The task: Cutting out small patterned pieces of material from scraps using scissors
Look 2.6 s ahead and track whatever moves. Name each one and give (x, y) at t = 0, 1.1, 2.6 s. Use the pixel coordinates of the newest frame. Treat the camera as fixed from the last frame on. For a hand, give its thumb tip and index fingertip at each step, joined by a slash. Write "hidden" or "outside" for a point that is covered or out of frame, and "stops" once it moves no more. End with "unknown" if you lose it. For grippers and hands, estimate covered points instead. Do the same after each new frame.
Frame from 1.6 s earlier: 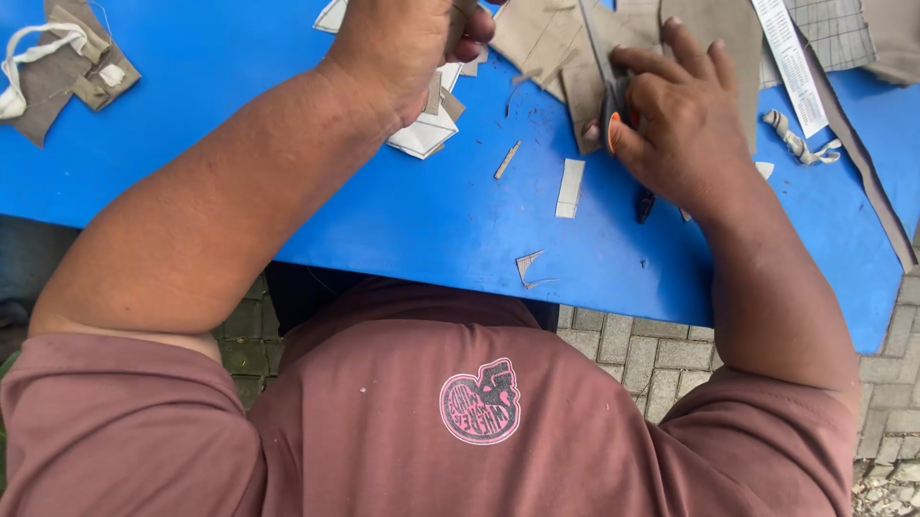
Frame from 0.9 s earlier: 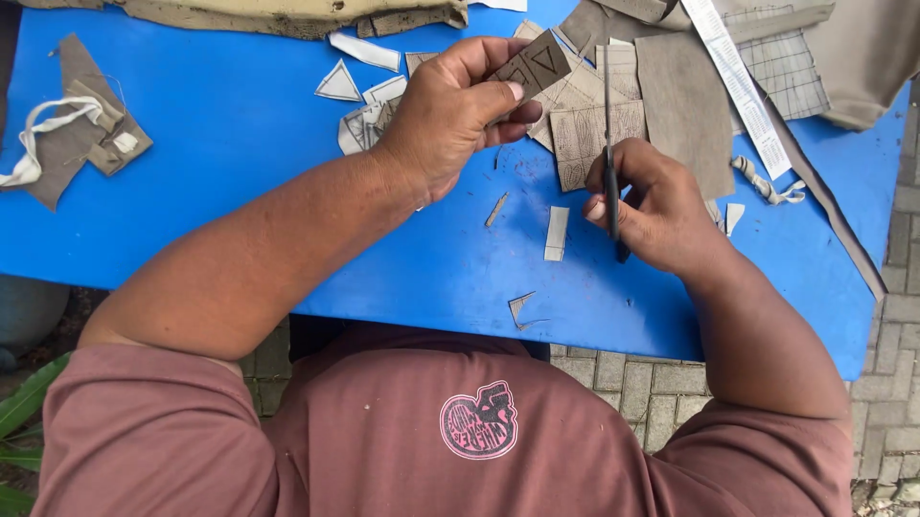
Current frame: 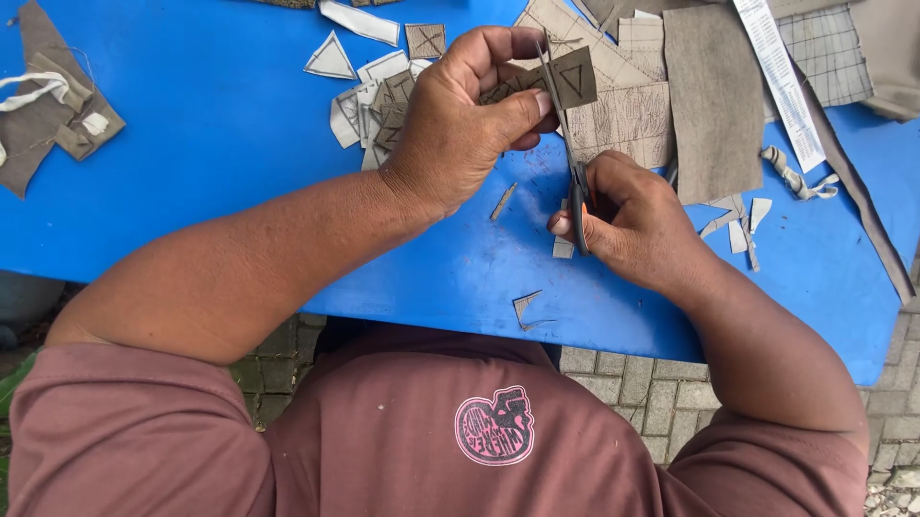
black and orange scissors: (572, 158) (595, 150) (572, 160)
brown strip with drawn geometric shapes: (546, 85) (518, 74) (556, 93)
left hand: (545, 98)/(541, 44) (507, 81)/(535, 50) (543, 105)/(521, 63)
right hand: (549, 221)/(592, 215) (571, 202)/(595, 208) (553, 219)/(597, 218)

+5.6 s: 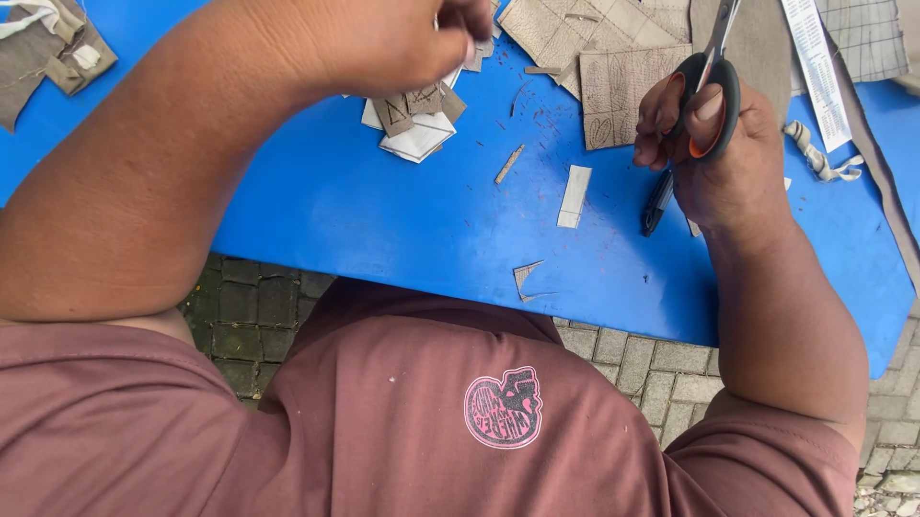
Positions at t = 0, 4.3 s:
black and orange scissors: (712, 60) (618, 114)
right hand: (707, 98)/(668, 129) (600, 179)/(595, 181)

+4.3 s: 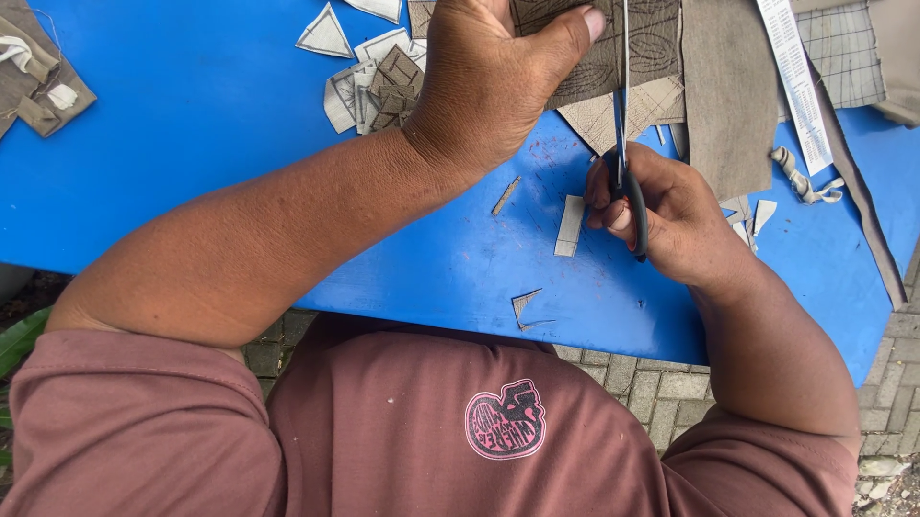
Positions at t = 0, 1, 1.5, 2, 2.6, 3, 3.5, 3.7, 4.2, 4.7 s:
black and orange scissors: (621, 144) (625, 143) (620, 142) (626, 145) (631, 147) (626, 143) (656, 131) (680, 105) (643, 145) (611, 208)
brown leaf-patterned sheet: hidden (597, 72) hidden hidden (598, 107) (592, 108) (571, 104) (545, 75) (527, 146) (530, 169)
right hand: (606, 210)/(597, 207) (601, 201)/(608, 208) (598, 202)/(606, 212) (602, 202)/(612, 212) (607, 195)/(609, 212) (619, 199)/(602, 207) (643, 174)/(638, 195) (651, 152)/(647, 168) (632, 205)/(626, 185) (602, 278)/(650, 245)

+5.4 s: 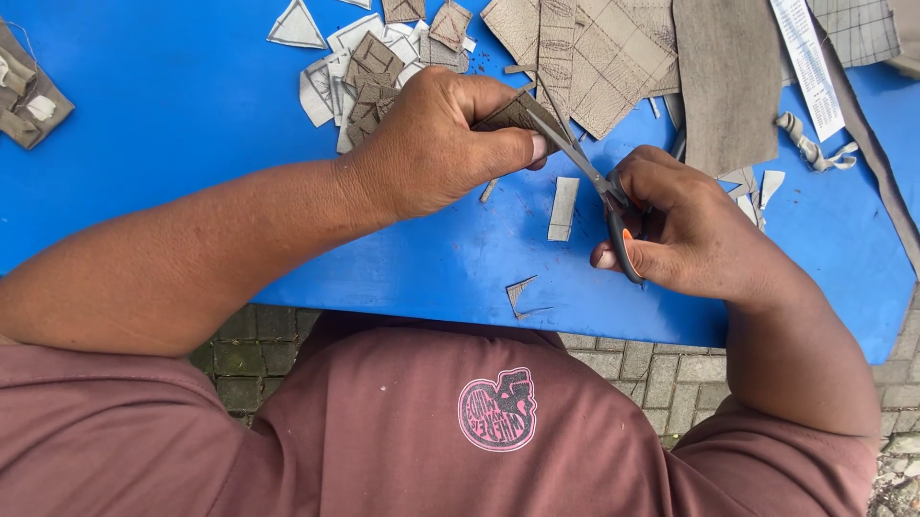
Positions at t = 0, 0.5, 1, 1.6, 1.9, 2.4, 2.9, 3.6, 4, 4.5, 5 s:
black and orange scissors: (599, 182) (592, 185) (594, 186) (595, 182) (618, 162) (612, 171) (592, 184) (590, 182) (589, 176) stops
brown leaf-patterned sheet: (515, 121) (508, 129) (515, 145) (522, 169) (516, 149) (549, 37) (507, 43) (539, 85) (533, 83) (541, 101) (534, 114)
left hand: (543, 146)/(530, 158) (544, 151)/(527, 163) (553, 164)/(556, 168) (545, 135)/(506, 156) (531, 102)/(541, 88) (509, 73)/(513, 36) (511, 66)/(509, 3) (543, 109)/(532, 18) (543, 107)/(531, 18) (535, 96)/(524, 97) (537, 87)/(525, 110)
right hand: (592, 259)/(637, 224) (584, 253)/(637, 229) (584, 245)/(635, 231) (582, 238)/(633, 232) (598, 225)/(617, 224) (596, 242)/(608, 228) (584, 258)/(603, 245) (585, 251)/(588, 240) (581, 242)/(594, 244) stops

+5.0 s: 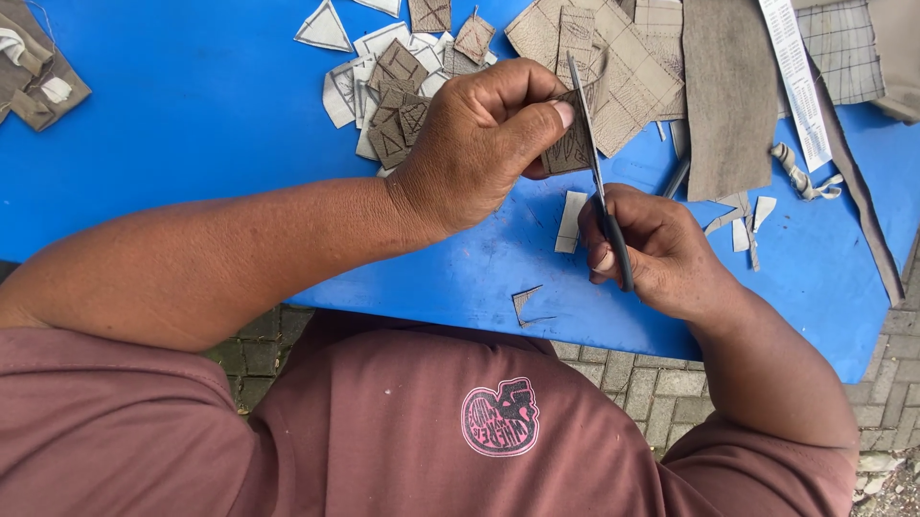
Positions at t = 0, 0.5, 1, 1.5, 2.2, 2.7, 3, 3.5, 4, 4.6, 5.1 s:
black and orange scissors: (599, 190) (602, 191) (650, 177) (601, 185) (598, 185) (643, 170) (639, 162) (633, 164) (633, 163) (621, 179) (598, 188)
brown leaf-patterned sheet: (566, 132) (560, 91) (565, 64) (565, 64) (565, 64) (565, 64) (565, 64) (565, 64) (572, 108) (587, 26) (613, 93)
small brown leaf-patterned rectangle: hidden hidden (560, 103) (556, 109) (556, 114) (553, 109) (417, 127) hidden hidden hidden hidden
left hand: (563, 107)/(550, 128) (569, 123)/(565, 140) (549, 111)/(546, 65) (573, 114)/(570, 105) (573, 118)/(580, 113) (560, 115)/(574, 112) unknown
right hand: (590, 257)/(596, 258) (593, 254)/(599, 259) (638, 235)/(623, 239) (580, 254)/(605, 243) (573, 248)/(607, 245) (611, 214)/(616, 237) (603, 210)/(615, 230) (596, 212)/(611, 222) (593, 212)/(610, 223) (599, 252)/(614, 234) (576, 257)/(611, 245)

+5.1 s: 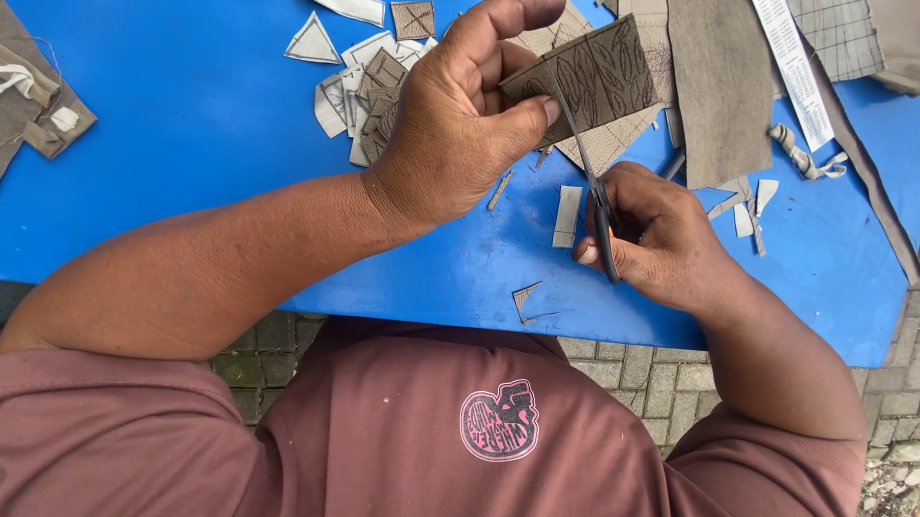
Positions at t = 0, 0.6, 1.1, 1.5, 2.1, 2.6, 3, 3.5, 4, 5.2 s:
black and orange scissors: (591, 178) (594, 176) (593, 180) (625, 166) (606, 169) (596, 171) (593, 167) (628, 157) (615, 160) (607, 174)
brown leaf-patterned sheet: (586, 80) (586, 84) (594, 115) (493, 144) (493, 144) (493, 144) (493, 144) (493, 144) (493, 144) (524, 51)
small brown leaf-patterned rectangle: hidden hidden hidden (519, 96) (549, 80) (545, 101) (545, 94) (494, 97) hidden hidden
left hand: (556, 107)/(558, 14) (551, 90)/(540, 19) (566, 123)/(573, 27) (537, 83)/(555, 49) (547, 95)/(540, 63) (564, 111)/(560, 89) (564, 110)/(564, 80) (493, 98)/(496, 108) (473, 130)/(474, 122) (519, 65)/(530, 19)
right hand: (573, 249)/(608, 235) (574, 239)/(605, 241) (573, 238)/(597, 241) (594, 219)/(610, 233) (580, 232)/(618, 226) (571, 235)/(606, 227) (571, 229)/(605, 229) (598, 212)/(610, 225) (586, 215)/(604, 224) (588, 243)/(596, 227)

